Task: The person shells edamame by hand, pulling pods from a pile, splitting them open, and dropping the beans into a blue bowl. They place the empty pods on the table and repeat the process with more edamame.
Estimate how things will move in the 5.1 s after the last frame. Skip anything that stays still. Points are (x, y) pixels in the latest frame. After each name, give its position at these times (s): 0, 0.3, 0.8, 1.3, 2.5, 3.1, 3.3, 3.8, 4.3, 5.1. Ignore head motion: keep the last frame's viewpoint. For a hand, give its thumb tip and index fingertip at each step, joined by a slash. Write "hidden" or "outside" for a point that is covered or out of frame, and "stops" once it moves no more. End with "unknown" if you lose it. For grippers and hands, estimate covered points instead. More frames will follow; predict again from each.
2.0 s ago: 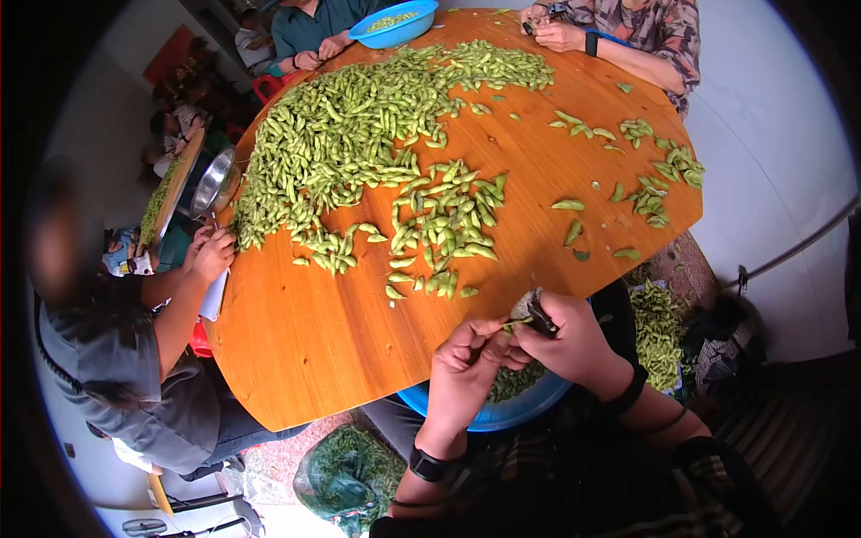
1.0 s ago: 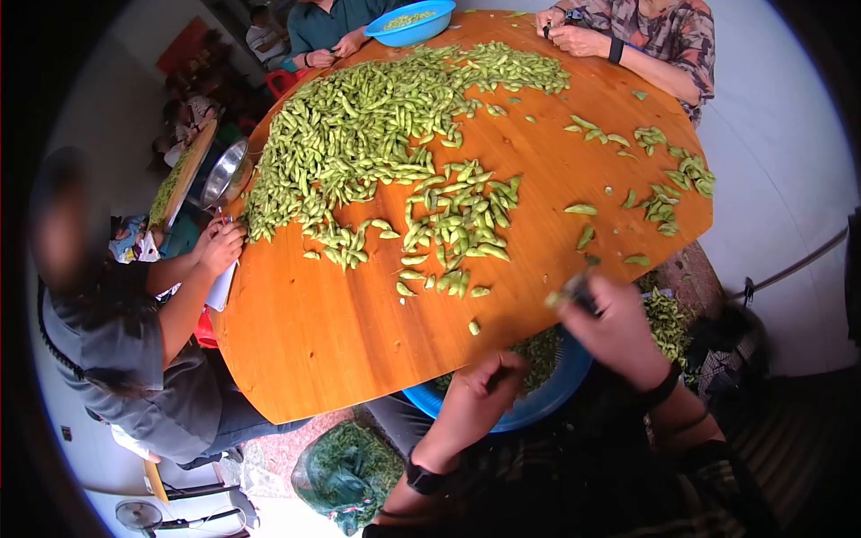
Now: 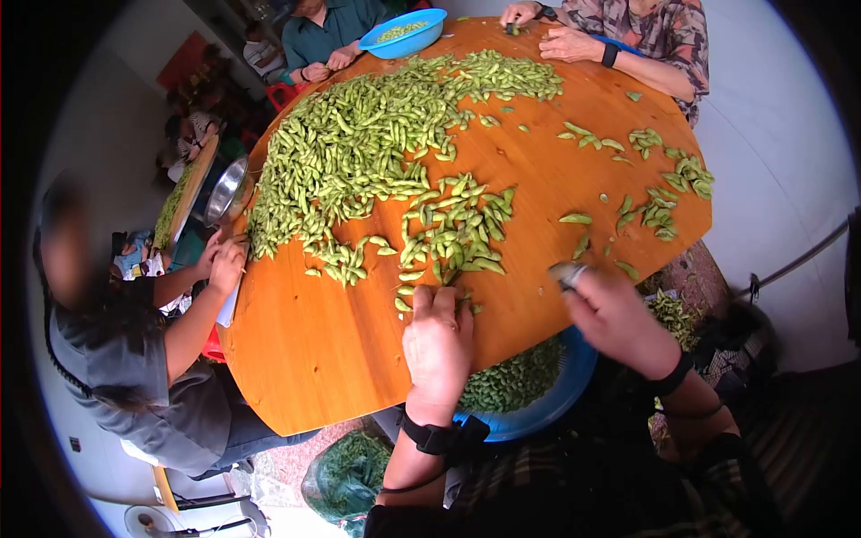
small black pod-splitting tool: (570, 280) (495, 326) (505, 336) (512, 335) (524, 327) (526, 338) (524, 352) (573, 293) (570, 279) (520, 337)
green edamame pod: hidden (470, 319) (480, 335) (488, 334) (500, 346) (504, 351) (503, 355) (544, 315) (555, 294) (569, 263)
left hand: (463, 305)/(455, 300) (475, 330)/(466, 318) (489, 344)/(486, 331) (490, 345)/(490, 329) (497, 354)/(495, 332) (492, 349)/(503, 355) (493, 364)/(503, 360) (472, 387)/(489, 382) (454, 304)/(448, 294) (490, 346)/(484, 341)
right hand: (570, 298)/(559, 276) (498, 338)/(501, 338) (501, 346)/(487, 346) (511, 347)/(494, 346) (509, 344)/(522, 347) (508, 351)/(522, 353) (508, 363)/(520, 362) (557, 305)/(559, 308) (572, 297)/(558, 286) (513, 348)/(513, 360)

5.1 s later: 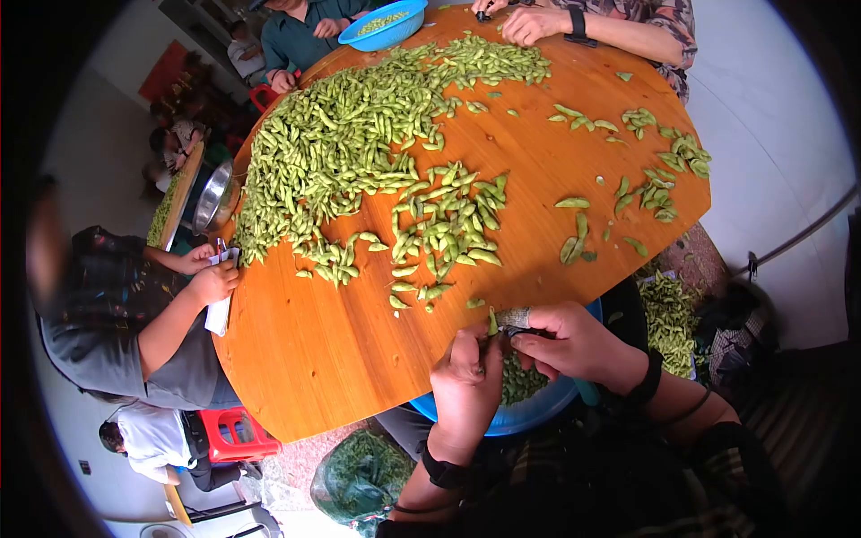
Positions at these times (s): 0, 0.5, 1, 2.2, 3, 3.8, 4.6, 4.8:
small black pod-splitting tool: (522, 330) (516, 329) (521, 349) (522, 318) (514, 322) (514, 340) (618, 232) (618, 231)
green edamame pod: (492, 323) (491, 329) (486, 341) (500, 315) (492, 319) (480, 334) hidden hidden
left hand: (490, 340)/(484, 335) (484, 338)/(485, 327) (485, 345)/(480, 333) (495, 326)/(490, 291) (493, 334)/(492, 310) (479, 345)/(480, 324) (449, 337)/(450, 322) (501, 382)/(507, 365)
right hand: (515, 342)/(515, 353) (515, 345)/(503, 347) (517, 358)/(512, 351) (518, 329)/(524, 345) (512, 332)/(502, 339) (508, 350)/(494, 338) (611, 239)/(614, 243) (611, 238)/(610, 238)

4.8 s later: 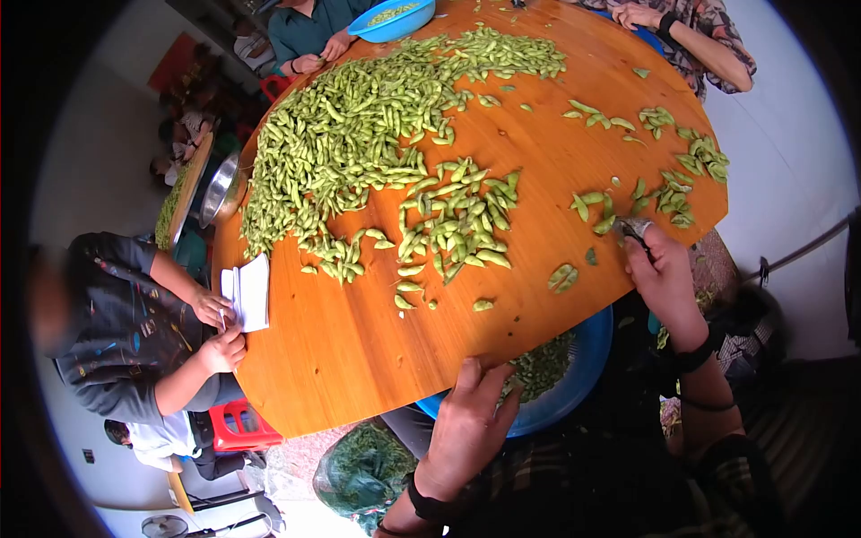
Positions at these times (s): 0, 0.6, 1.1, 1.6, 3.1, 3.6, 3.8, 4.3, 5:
small black pod-splitting tool: (634, 237) (574, 279) (552, 312) (550, 317) (631, 237) (533, 324) (541, 329) (545, 338) (539, 346)
green edamame pod: hidden (527, 271) (528, 306) (522, 321) hidden hidden hidden hidden hidden
green edamame pod: (409, 286) (409, 286) (409, 286) (409, 286) hidden (506, 314) (516, 320) (522, 324) (511, 335)
left hand: (506, 389)/(513, 373) (518, 286)/(516, 277) (525, 323)/(524, 290) (511, 326)/(524, 308) (401, 298)/(405, 287) (501, 337)/(499, 315) (509, 342)/(508, 315) (516, 347)/(509, 324) (512, 346)/(506, 335)
right hand: (626, 244)/(624, 243) (574, 292)/(563, 295) (548, 323)/(551, 339) (547, 329)/(539, 339) (627, 245)/(617, 242) (529, 337)/(535, 353) (534, 341)/(540, 357) (538, 352)/(538, 360) (530, 357)/(524, 356)

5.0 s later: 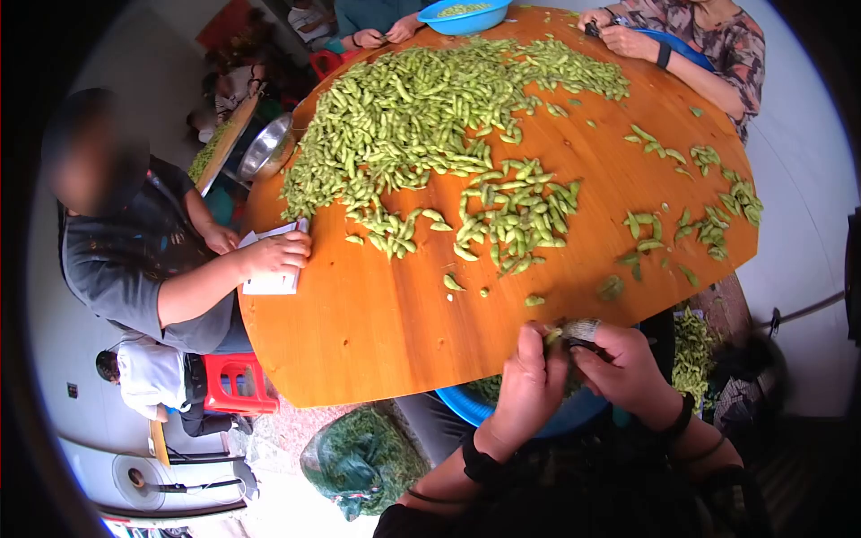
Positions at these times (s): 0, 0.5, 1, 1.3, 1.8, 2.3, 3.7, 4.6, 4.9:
small black pod-splitting tool: (585, 344) (677, 257) (660, 269) (591, 314) (591, 333) (591, 338) (589, 350) (653, 278) (589, 305)
green edamame pod: (465, 253) (465, 253) (518, 287) (549, 307) (564, 327) (566, 336) (548, 344) hidden hidden
left hand: (561, 341)/(557, 330) (544, 383)/(562, 368) (479, 264)/(476, 264) (555, 323)/(555, 295) (559, 340)/(564, 308) (559, 344)/(569, 325) (555, 349)/(567, 323) (473, 242)/(465, 244) (537, 302)/(529, 286)
right hand: (576, 354)/(570, 352) (672, 265)/(667, 256) (659, 279)/(645, 266) (590, 327)/(590, 343) (586, 346)/(583, 357) (586, 351)/(574, 350) (581, 361)/(570, 345) (651, 287)/(643, 273) (592, 313)/(585, 323)

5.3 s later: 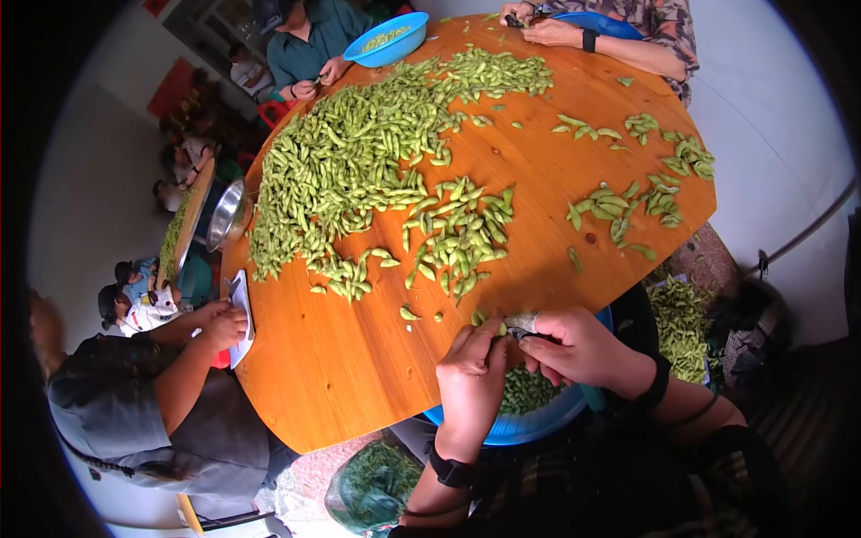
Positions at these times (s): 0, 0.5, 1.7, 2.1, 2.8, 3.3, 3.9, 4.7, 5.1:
small black pod-splitting tool: (526, 334) (526, 337) (517, 333) (514, 315) (531, 344) (544, 358) (539, 366) (533, 352) (540, 347)
green edamame pod: (500, 327) (501, 338) (492, 331) (485, 325) (499, 330) (521, 346) (517, 356) (508, 337) (511, 345)
left hand: (499, 340)/(495, 312) (503, 349)/(501, 328) (470, 336)/(477, 323) (487, 348)/(491, 327) (497, 350)/(492, 324) (520, 367)/(516, 348) (513, 371)/(514, 360) (501, 351)/(503, 335) (494, 366)/(497, 343)
right hand: (525, 343)/(529, 360) (523, 348)/(505, 347) (512, 344)/(496, 324) (509, 325)/(492, 311) (526, 351)/(528, 363) (540, 371)/(541, 383) (536, 377)/(532, 382) (526, 363)/(517, 362) (537, 360)/(527, 361)

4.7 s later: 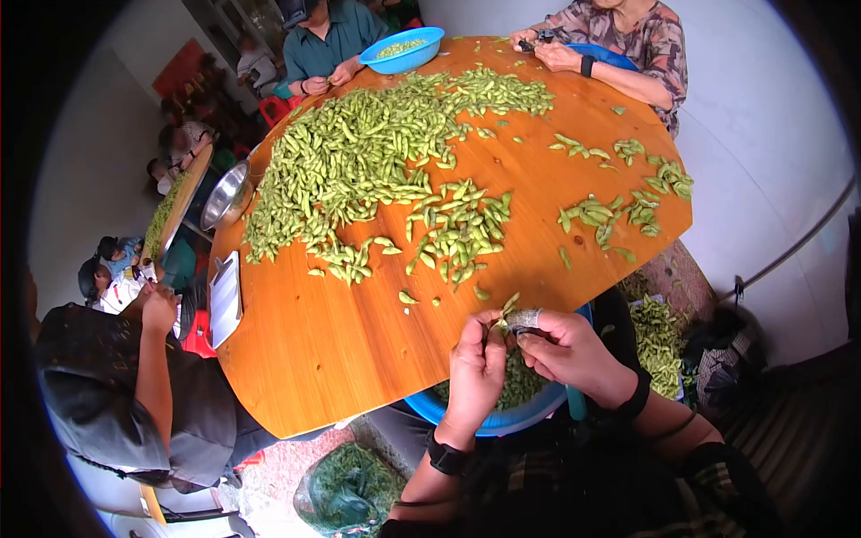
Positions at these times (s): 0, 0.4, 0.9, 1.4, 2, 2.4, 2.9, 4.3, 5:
small black pod-splitting tool: (527, 331) (536, 322) (535, 337) (546, 318) (535, 342) (536, 342) (531, 338) stops
green edamame pod: (504, 317) (508, 322) (513, 346) (495, 336) (499, 332) (501, 333) (507, 333) (506, 333) (497, 327)
left hand: (497, 332)/(499, 317) (489, 346)/(494, 323) (505, 339)/(514, 321) (505, 349)/(500, 333) (506, 345)/(496, 334) (503, 350)/(497, 334) (508, 349)/(507, 335) (512, 348)/(509, 329) (502, 339)/(505, 330)
right hand: (522, 340)/(513, 340) (534, 333)/(523, 335) (539, 348)/(525, 353) (547, 329)/(535, 329) (532, 351)/(537, 350) (534, 352)/(538, 352) (531, 346)/(529, 359) (528, 347)/(517, 348) (523, 344)/(511, 339)

